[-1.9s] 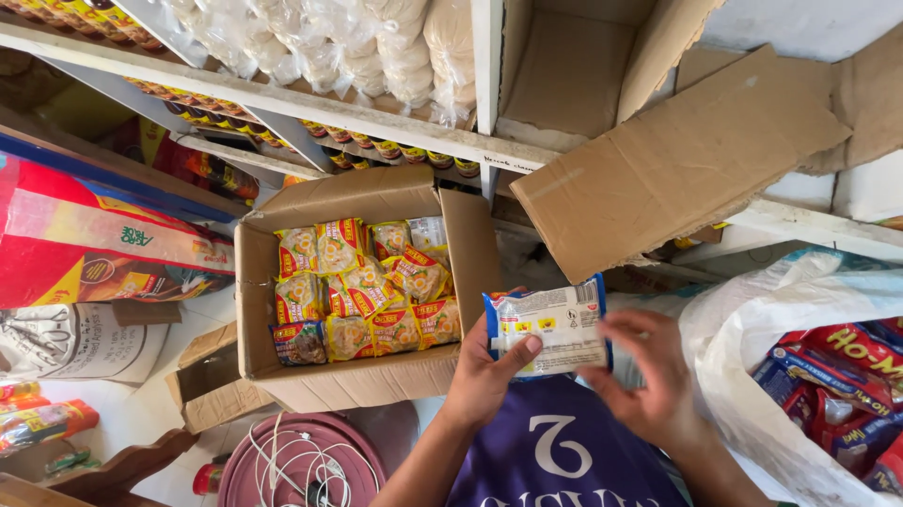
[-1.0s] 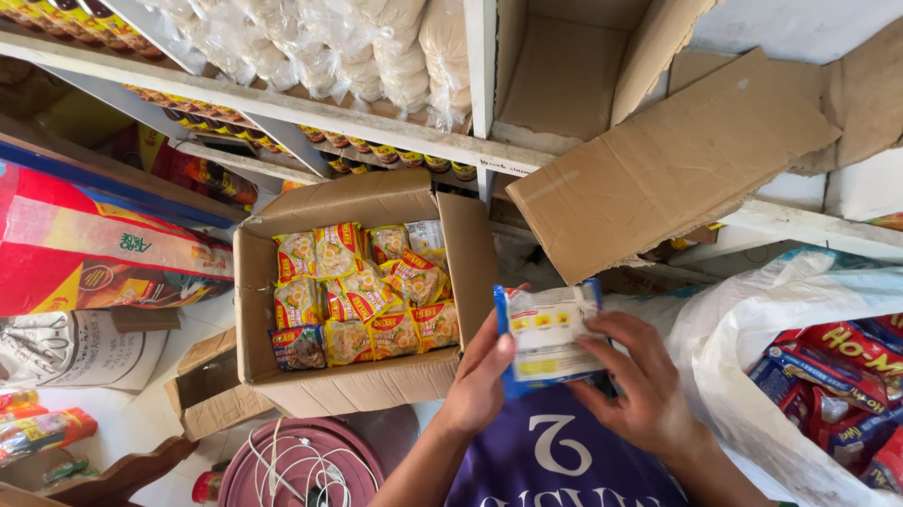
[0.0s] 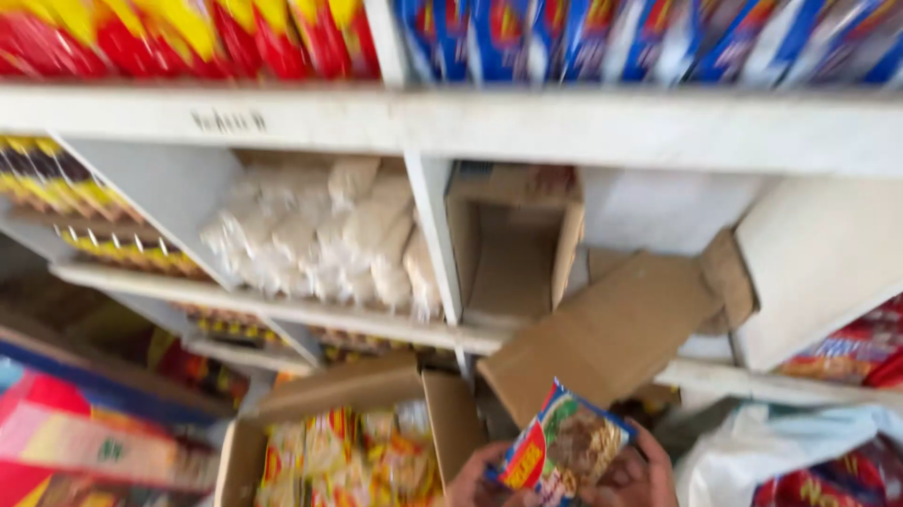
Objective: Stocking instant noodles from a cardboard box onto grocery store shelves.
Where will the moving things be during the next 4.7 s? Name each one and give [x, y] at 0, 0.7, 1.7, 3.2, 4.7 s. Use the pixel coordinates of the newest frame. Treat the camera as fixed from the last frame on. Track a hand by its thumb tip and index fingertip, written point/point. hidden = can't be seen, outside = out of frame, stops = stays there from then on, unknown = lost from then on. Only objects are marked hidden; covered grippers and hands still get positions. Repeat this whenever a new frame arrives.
blue instant noodle packet: [564, 448] [724, 33] outside hidden hidden
left hand: [531, 494]/[512, 449] [778, 111]/outside outside [329, 494]/[287, 484] [450, 466]/[456, 475]
right hand: [585, 499]/[629, 426] [727, 133]/[763, 17] outside outside [517, 475]/[520, 453]

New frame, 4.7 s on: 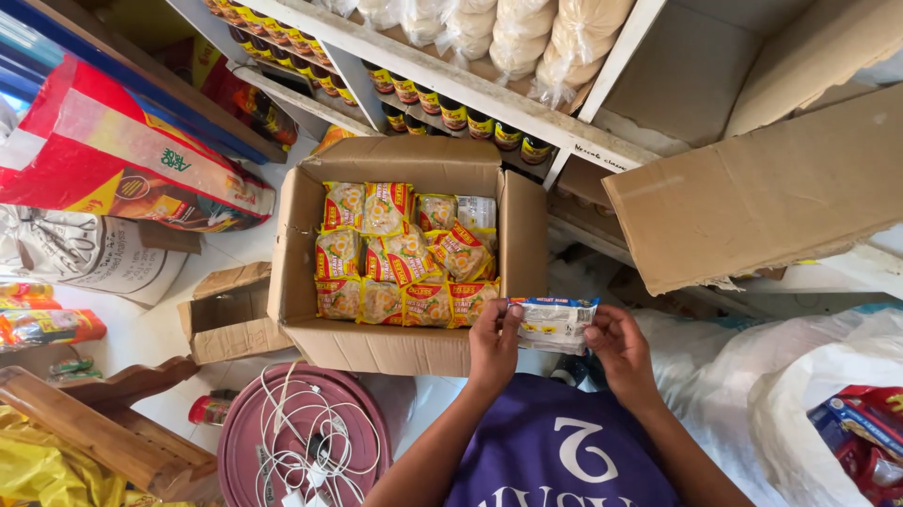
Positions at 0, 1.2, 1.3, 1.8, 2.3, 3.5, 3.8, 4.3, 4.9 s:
blue instant noodle packet: [552, 324] [550, 333] [552, 333] [576, 302] [596, 352] [607, 349] [625, 306] outside hidden
left hand: [517, 306]/[521, 316] [492, 292]/[505, 315] [498, 294]/[506, 312] [575, 356]/[561, 300] [555, 340]/[577, 309] [547, 308]/[593, 306] [587, 319]/[589, 278] outside unknown
right hand: [584, 330]/[590, 310] [594, 354]/[602, 350] [601, 360]/[593, 348] [572, 383]/[568, 359] [642, 331]/[633, 323] [648, 329]/[652, 312] [649, 351]/[679, 307] outside unknown

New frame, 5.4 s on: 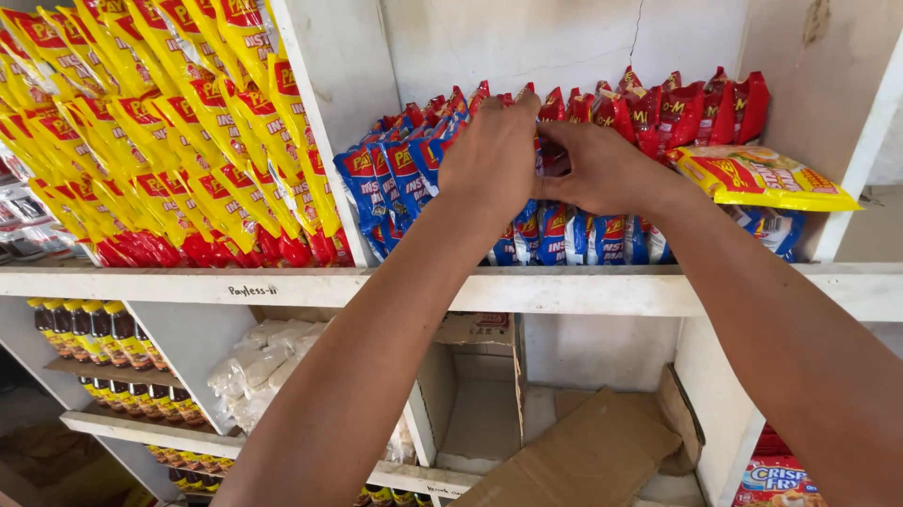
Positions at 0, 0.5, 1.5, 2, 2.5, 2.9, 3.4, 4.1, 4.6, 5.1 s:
yellow instant noodle packet: [762, 176] [762, 176] [658, 115] [555, 155] [555, 146] [568, 152] hidden hidden hidden hidden
left hand: [530, 172]/[532, 114] [530, 160]/[524, 122] [634, 103]/[602, 80] [530, 168]/[545, 134] [559, 155]/[545, 104] [421, 202]/[396, 155] [251, 472]/[237, 457] outside outside outside
right hand: [525, 190]/[535, 151] [598, 161]/[601, 110] [691, 131]/[713, 141] [574, 206]/[572, 166] [572, 197]/[567, 152] [608, 187]/[616, 121] [651, 430]/[635, 413] outside outside outside

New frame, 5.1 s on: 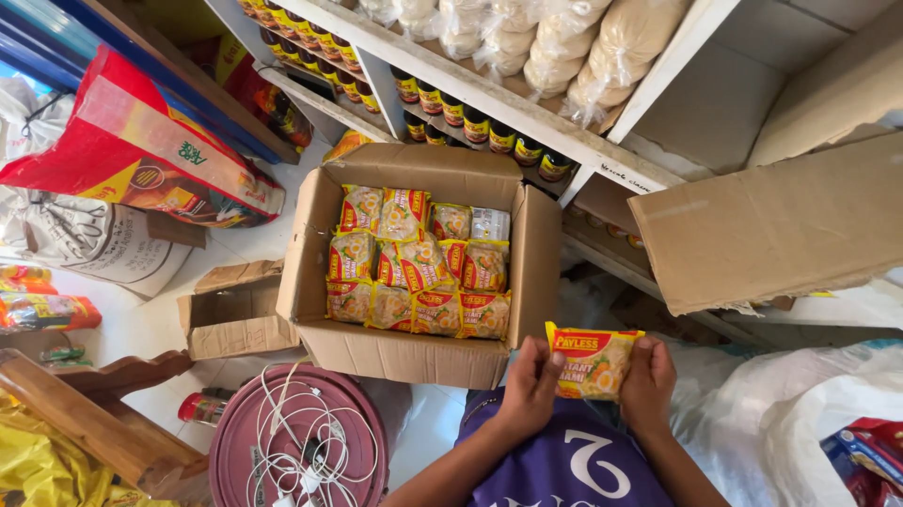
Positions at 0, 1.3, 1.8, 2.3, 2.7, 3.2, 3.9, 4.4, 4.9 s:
yellow instant noodle packet: [591, 362] [615, 375] [606, 364] [602, 357] [630, 341] [634, 335] [622, 339] [687, 316] outside
left hand: [559, 357]/[552, 365] [553, 321]/[558, 341] [550, 307]/[570, 319] [562, 310]/[576, 330] [561, 325]/[562, 323] [600, 365]/[602, 337] [598, 365]/[601, 346] [664, 350]/[673, 323] unknown
right hand: [644, 343]/[629, 349] [705, 353]/[683, 355] [673, 359]/[679, 339] [601, 399]/[616, 344] [630, 379]/[653, 340] [651, 375]/[655, 333] [621, 404]/[648, 368] [705, 371]/[756, 346] outside

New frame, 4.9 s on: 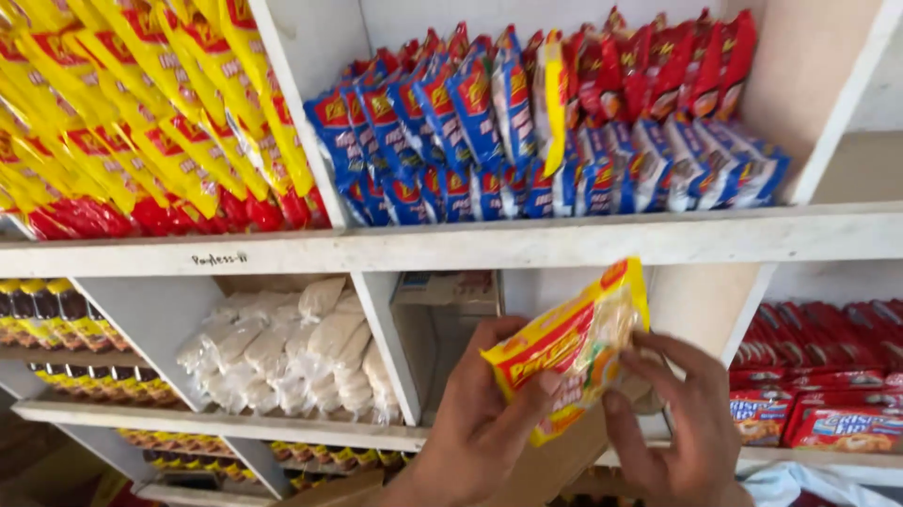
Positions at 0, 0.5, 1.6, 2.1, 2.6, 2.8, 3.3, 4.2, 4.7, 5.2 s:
yellow instant noodle packet: [571, 352] [600, 80] [555, 121] [552, 117] hidden hidden hidden hidden hidden hidden
left hand: [547, 381]/[541, 333] [619, 95]/[598, 48] [565, 70]/[544, 32] unknown
right hand: [610, 398]/[629, 357] [630, 102]/[621, 43] [580, 115]/[566, 107] [554, 366]/[561, 373] outside outside outside outside outside outside

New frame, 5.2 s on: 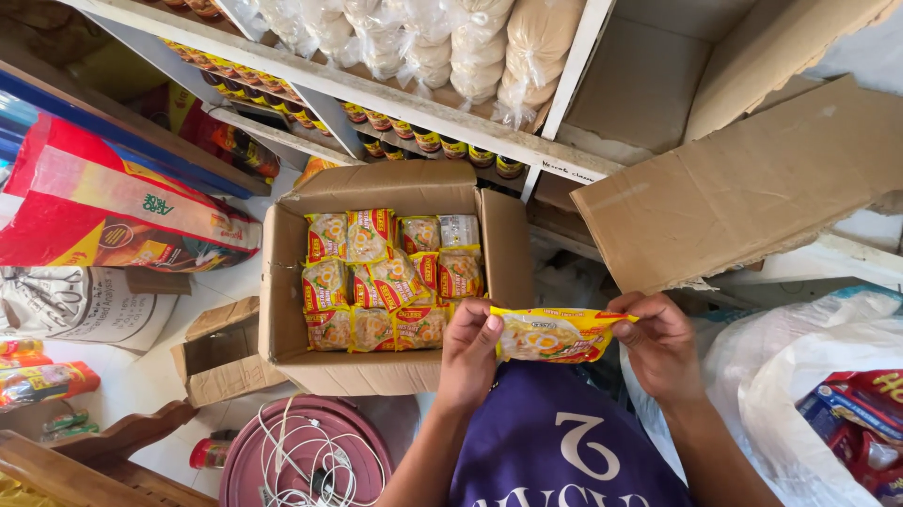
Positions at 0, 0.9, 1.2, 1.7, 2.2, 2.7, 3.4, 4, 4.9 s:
yellow instant noodle packet: [557, 335] [568, 331] [576, 328] [561, 323] [561, 321] [567, 344] [550, 320] [582, 311] [864, 226]
left hand: [493, 317]/[495, 322] [510, 326]/[512, 319] [509, 341]/[506, 350] [514, 347]/[510, 339] [492, 353]/[503, 324] [503, 325]/[503, 338] [501, 311]/[517, 312] [551, 355]/[539, 313] [828, 259]/[843, 204]
right hand: [617, 325]/[627, 324] [622, 337]/[622, 324] [634, 333]/[640, 328] [624, 342]/[614, 301] [633, 380]/[620, 319] [631, 320]/[629, 318] [564, 381]/[571, 326] [611, 346]/[618, 303] outside

